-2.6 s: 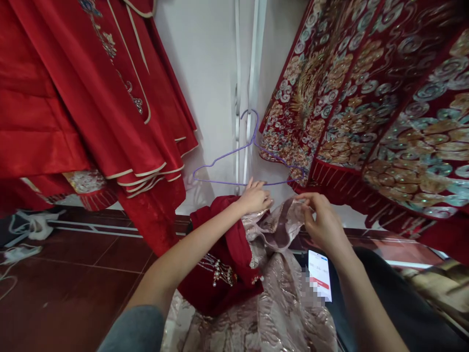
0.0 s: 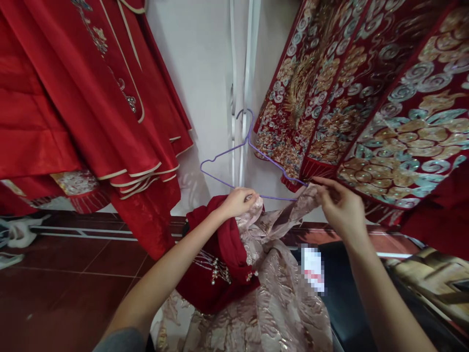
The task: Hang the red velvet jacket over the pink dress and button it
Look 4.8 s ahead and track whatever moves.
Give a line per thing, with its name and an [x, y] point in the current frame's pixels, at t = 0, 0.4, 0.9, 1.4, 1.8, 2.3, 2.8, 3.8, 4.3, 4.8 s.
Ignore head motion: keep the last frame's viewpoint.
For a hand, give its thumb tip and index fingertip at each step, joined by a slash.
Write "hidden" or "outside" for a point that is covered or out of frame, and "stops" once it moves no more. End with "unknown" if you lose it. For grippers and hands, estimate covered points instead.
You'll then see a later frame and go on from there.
pink brocade dress: [265, 291] [265, 290] [264, 290] [254, 285] [253, 284] [252, 282] [252, 281] [243, 273] stops
red velvet jacket: [216, 258] [216, 258] [216, 258] [216, 258] [216, 258] [216, 258] [200, 224] [181, 186] [194, 172] [196, 173]
left hand: [258, 196]/[259, 202] [259, 196]/[260, 203] [224, 177]/[228, 180] [178, 183]/[182, 185] [180, 180]/[183, 182] [189, 164]/[191, 166] unknown

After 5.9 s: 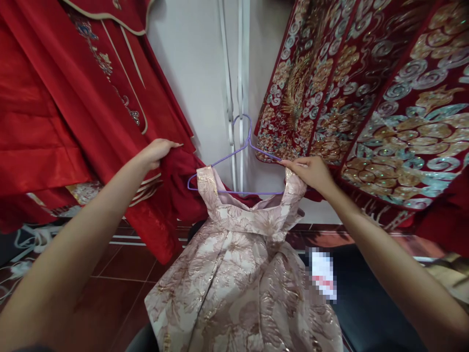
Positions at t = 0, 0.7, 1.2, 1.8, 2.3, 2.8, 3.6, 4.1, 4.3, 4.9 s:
red velvet jacket: [195, 198] [213, 206] [213, 210] [236, 190] [243, 190] [245, 186] [238, 188] [240, 187] stops
right hand: [284, 163]/[295, 175] [287, 161]/[286, 182] unknown

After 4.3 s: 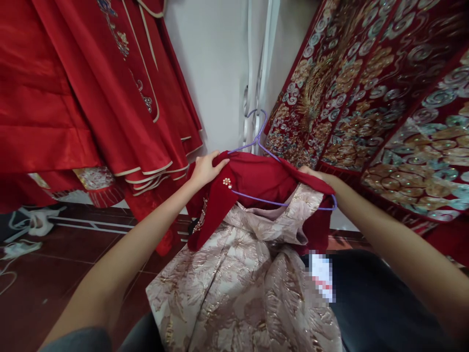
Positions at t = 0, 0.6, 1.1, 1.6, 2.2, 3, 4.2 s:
pink brocade dress: [248, 282] [248, 282] [246, 283] [246, 295] stops
red velvet jacket: [251, 184] [251, 181] [254, 184] [262, 198] [252, 195] [253, 197] [255, 198]
left hand: [228, 159]/[223, 161] [230, 161]/[225, 162] [231, 163]/[225, 161] [237, 168]/[227, 166] [242, 196]/[228, 170] [239, 186]/[238, 178] [251, 185]/[251, 183]
right hand: [287, 164]/[291, 173] [299, 177]/[318, 166] [293, 189]/[305, 186] [220, 213]/[225, 219] [265, 183]/[267, 176] [261, 184]/[264, 180] [258, 187]/[260, 184]

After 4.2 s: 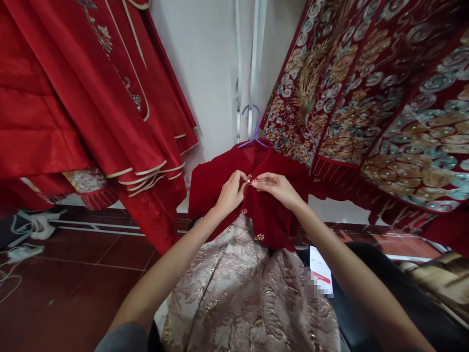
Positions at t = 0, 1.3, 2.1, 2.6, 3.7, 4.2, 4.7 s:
left hand: [247, 183]/[247, 180] [253, 184]/[255, 187] [258, 184]/[257, 183] [256, 183]/[257, 184] [255, 180]/[256, 182] [258, 180]/[258, 177] [253, 192]/[249, 182]
right hand: [253, 184]/[256, 181] [257, 179]/[257, 179] [259, 180]/[258, 179] [259, 180]/[259, 179] [261, 180]/[260, 179] [262, 179]/[260, 180] [263, 191]/[266, 180]

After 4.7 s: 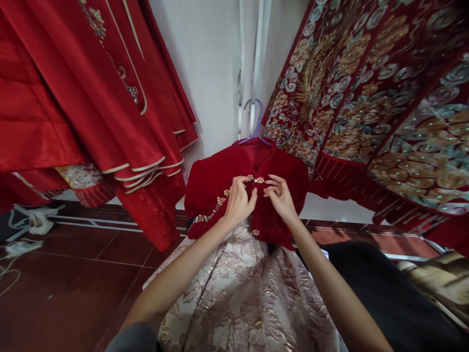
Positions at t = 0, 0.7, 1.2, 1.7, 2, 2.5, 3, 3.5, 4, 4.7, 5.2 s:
left hand: [253, 190]/[250, 180] [241, 210]/[250, 200] [243, 208]/[250, 206] [239, 206]/[234, 203] [232, 201]/[225, 197] [229, 201]/[226, 196] [229, 202]/[227, 197] [224, 203]/[224, 199] [226, 229]/[230, 222] [235, 231]/[233, 226] [235, 232]/[233, 227]
right hand: [264, 189]/[267, 178] [269, 203]/[269, 206] [258, 209]/[264, 204] [243, 219]/[247, 213] [243, 217]/[245, 212] [234, 200]/[235, 198] [234, 200]/[234, 197] [236, 199]/[235, 197] [246, 231]/[246, 227] [238, 225]/[239, 223] [238, 225]/[237, 225]

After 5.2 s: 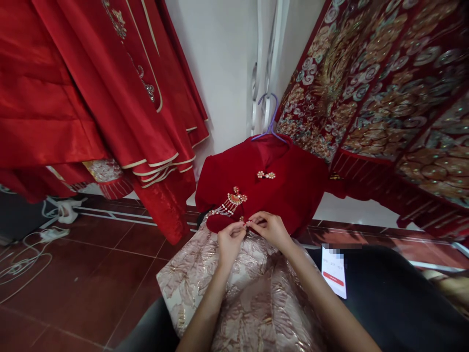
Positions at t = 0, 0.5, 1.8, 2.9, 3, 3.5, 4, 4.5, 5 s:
purple wire hanger: [270, 132] [270, 132] [270, 132] [293, 99] [288, 97] outside hidden hidden hidden
pink brocade dress: [252, 295] [252, 295] [252, 295] [288, 207] [296, 205] [269, 186] hidden hidden outside
red velvet jacket: [262, 188] [262, 189] [259, 191] [276, 170] [275, 172] [280, 136] [322, 41] outside outside
left hand: [246, 228]/[245, 223] [245, 230]/[245, 225] [244, 231]/[244, 226] [250, 110]/[246, 114] [248, 102]/[244, 108] outside unknown
right hand: [249, 222]/[249, 222] [250, 223]/[250, 222] [283, 182]/[284, 172] [325, 129]/[317, 134] [327, 122]/[318, 129] outside unknown

